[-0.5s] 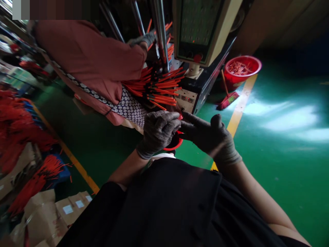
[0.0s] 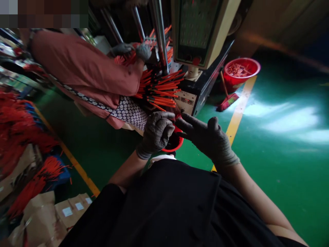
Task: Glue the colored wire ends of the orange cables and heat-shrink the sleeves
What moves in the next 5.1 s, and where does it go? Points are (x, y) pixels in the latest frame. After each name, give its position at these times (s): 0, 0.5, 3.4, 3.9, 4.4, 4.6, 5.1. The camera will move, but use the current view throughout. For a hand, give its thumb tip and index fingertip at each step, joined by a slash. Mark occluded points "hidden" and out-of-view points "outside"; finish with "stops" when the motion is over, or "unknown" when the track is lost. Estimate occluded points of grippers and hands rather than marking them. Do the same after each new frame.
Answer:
left hand: (173, 125)/(172, 127) (177, 124)/(177, 122) (189, 128)/(187, 119) (186, 131)/(184, 129) (179, 128)/(182, 122) (193, 129)/(190, 125) (165, 121)/(167, 117)
right hand: (179, 136)/(173, 118) (198, 124)/(180, 114) unknown

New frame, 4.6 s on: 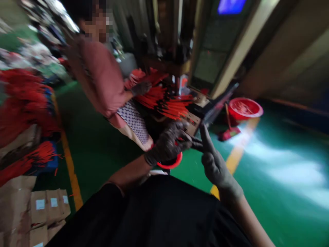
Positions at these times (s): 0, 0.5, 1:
left hand: (194, 145)/(192, 141) (171, 132)/(173, 130) (149, 140)/(148, 144)
right hand: (209, 161)/(207, 127) (213, 152)/(212, 136) (193, 151)/(194, 151)

